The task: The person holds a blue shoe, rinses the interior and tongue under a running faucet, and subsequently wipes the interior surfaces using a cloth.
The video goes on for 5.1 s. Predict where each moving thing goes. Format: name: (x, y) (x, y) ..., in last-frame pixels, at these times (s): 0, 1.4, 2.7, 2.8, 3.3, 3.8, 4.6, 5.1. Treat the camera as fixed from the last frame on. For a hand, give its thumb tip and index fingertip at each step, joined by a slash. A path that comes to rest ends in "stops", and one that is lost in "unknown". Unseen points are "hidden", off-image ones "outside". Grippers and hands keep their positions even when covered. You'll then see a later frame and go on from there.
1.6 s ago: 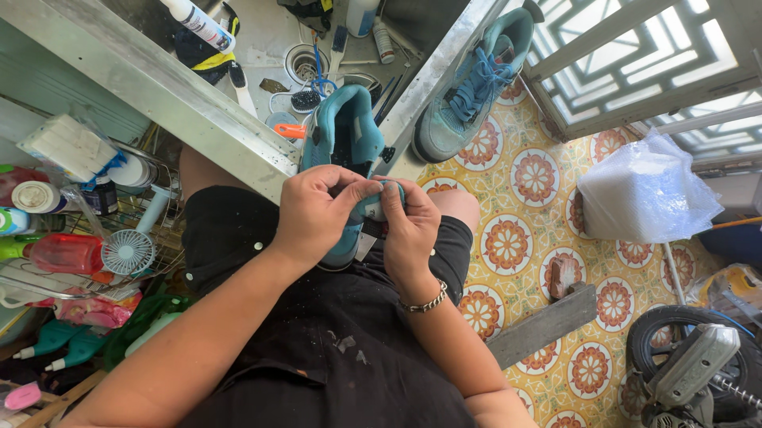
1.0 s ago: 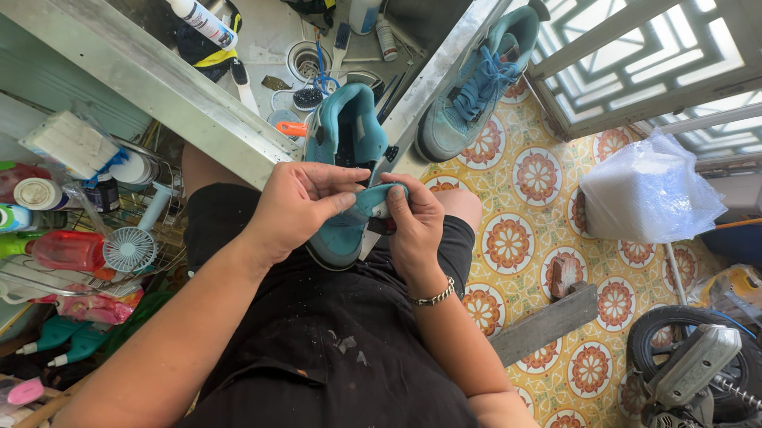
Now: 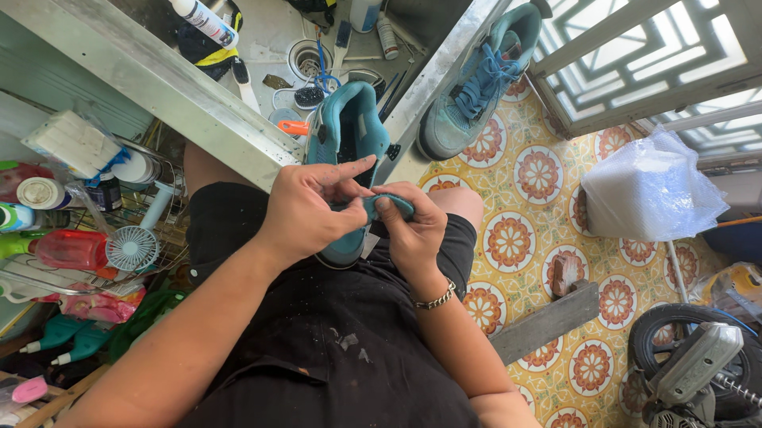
left hand: (361, 204)/(371, 160) (360, 204)/(363, 159) (337, 165)/(343, 137) (340, 167)/(340, 140) (347, 169)/(344, 131) (337, 164)/(338, 149) (328, 176)/(343, 158) (328, 179)/(343, 162)
right hand: (379, 201)/(379, 192) (374, 201)/(375, 192) (395, 198)/(396, 166) (391, 197)/(397, 162) (375, 170)/(388, 131) (367, 181)/(375, 145) (369, 186)/(370, 180) (373, 184)/(375, 182)

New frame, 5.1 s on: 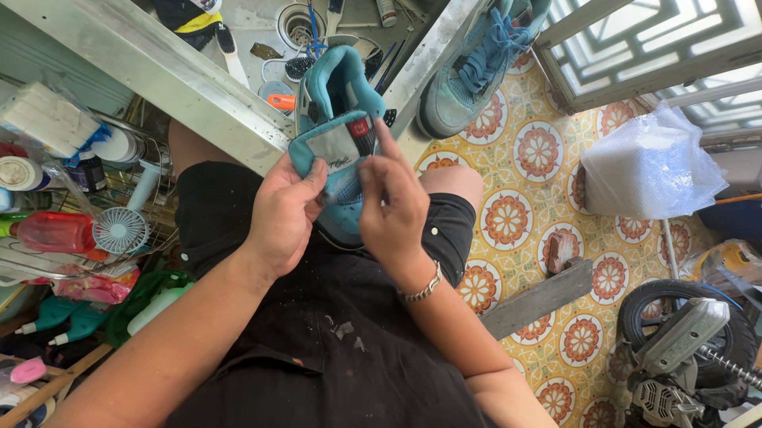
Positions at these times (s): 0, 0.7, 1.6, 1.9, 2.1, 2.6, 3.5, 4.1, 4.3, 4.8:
left hand: (319, 162)/(334, 142) (315, 167)/(330, 146) (315, 164)/(332, 143) (317, 163)/(334, 141) (315, 164)/(332, 142) (320, 167)/(337, 142) (321, 164)/(344, 144) (320, 164)/(346, 149) stops
right hand: (367, 167)/(369, 164) (366, 165)/(371, 164) (366, 172)/(368, 170) (363, 174)/(365, 173) (365, 171)/(370, 170) (364, 173)/(364, 172) (363, 178)/(362, 180) (357, 180)/(357, 178) (356, 183)/(355, 179) (353, 186)/(353, 183)

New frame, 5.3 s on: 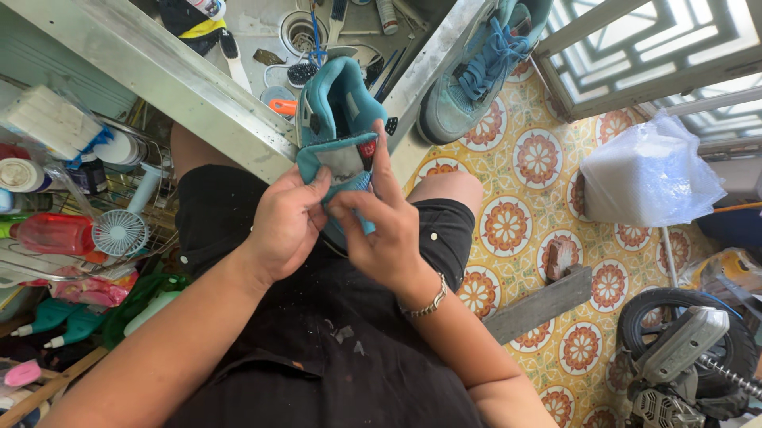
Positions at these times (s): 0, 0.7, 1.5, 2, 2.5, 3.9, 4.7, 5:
left hand: (323, 166)/(348, 153) (337, 156)/(335, 150) (335, 162)/(334, 156) (332, 153)/(333, 146) (327, 130)/(324, 133) (368, 165)/(351, 125) (376, 182)/(383, 170) (356, 169)/(362, 156)
right hand: (348, 195)/(346, 192) (364, 184)/(386, 135) (356, 187)/(367, 146) (383, 170)/(384, 135) (388, 174)/(388, 143) (386, 186)/(388, 149) (404, 171)/(400, 156) (407, 171)/(416, 167)

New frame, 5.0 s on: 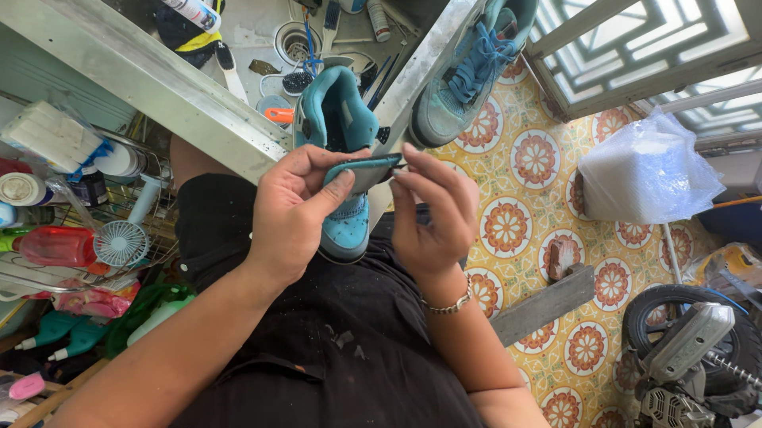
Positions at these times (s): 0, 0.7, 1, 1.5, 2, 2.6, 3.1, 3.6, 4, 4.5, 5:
left hand: (347, 176)/(353, 163) (351, 189)/(371, 160) (344, 191)/(363, 162) (333, 179)/(357, 152) (354, 167)/(374, 117) (341, 194)/(350, 105) (367, 183)/(350, 124) (360, 173)/(337, 105) (355, 170)/(350, 127) (352, 189)/(329, 117) (363, 195)/(330, 119)
right hand: (397, 175)/(405, 171) (387, 169)/(387, 168) (370, 174)/(371, 175) (376, 178)/(388, 134) (355, 185)/(373, 133) (357, 192)/(361, 143) (354, 192)/(360, 147) (359, 186)/(365, 145) (363, 183)/(371, 139) (379, 185)/(379, 180) (388, 187)/(385, 188)

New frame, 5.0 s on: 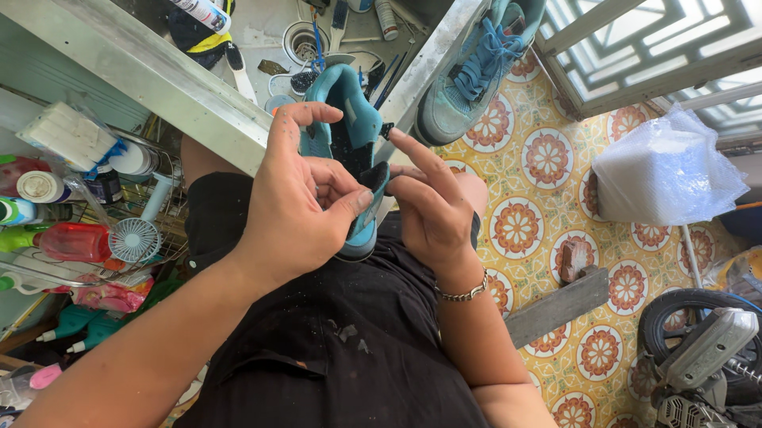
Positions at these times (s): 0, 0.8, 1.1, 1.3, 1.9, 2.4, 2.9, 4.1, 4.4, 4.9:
left hand: (367, 194)/(334, 118) (371, 196)/(345, 130) (370, 193)/(342, 131) (369, 191)/(342, 131) (364, 187)/(338, 128) (343, 184)/(316, 126) (340, 184)/(325, 130) (348, 169)/(337, 136) (351, 168)/(327, 127) (339, 174)/(344, 150)
right hand: (393, 186)/(389, 187) (387, 209)/(372, 215) (397, 198)/(382, 201) (385, 209)/(372, 212) (382, 205)/(368, 208) (381, 206)/(370, 211) (353, 187)/(354, 161) (360, 155)/(366, 122) stops

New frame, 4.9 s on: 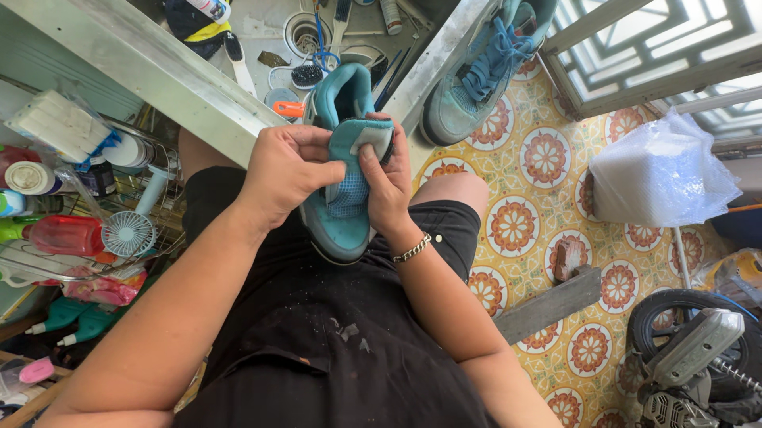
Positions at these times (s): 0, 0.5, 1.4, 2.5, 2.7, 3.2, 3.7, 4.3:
left hand: (343, 168)/(348, 145) (346, 166)/(352, 144) (344, 174)/(347, 149) (337, 165)/(328, 126) (335, 164)/(330, 129) (337, 162)/(330, 134) (333, 158)/(330, 123) (329, 155)/(322, 127)
right hand: (364, 149)/(373, 115) (362, 151)/(371, 117) (362, 151)/(368, 117) (350, 156)/(353, 145) (354, 155)/(357, 144) (354, 153)/(358, 142) (347, 147)/(344, 140) (348, 146)/(345, 138)

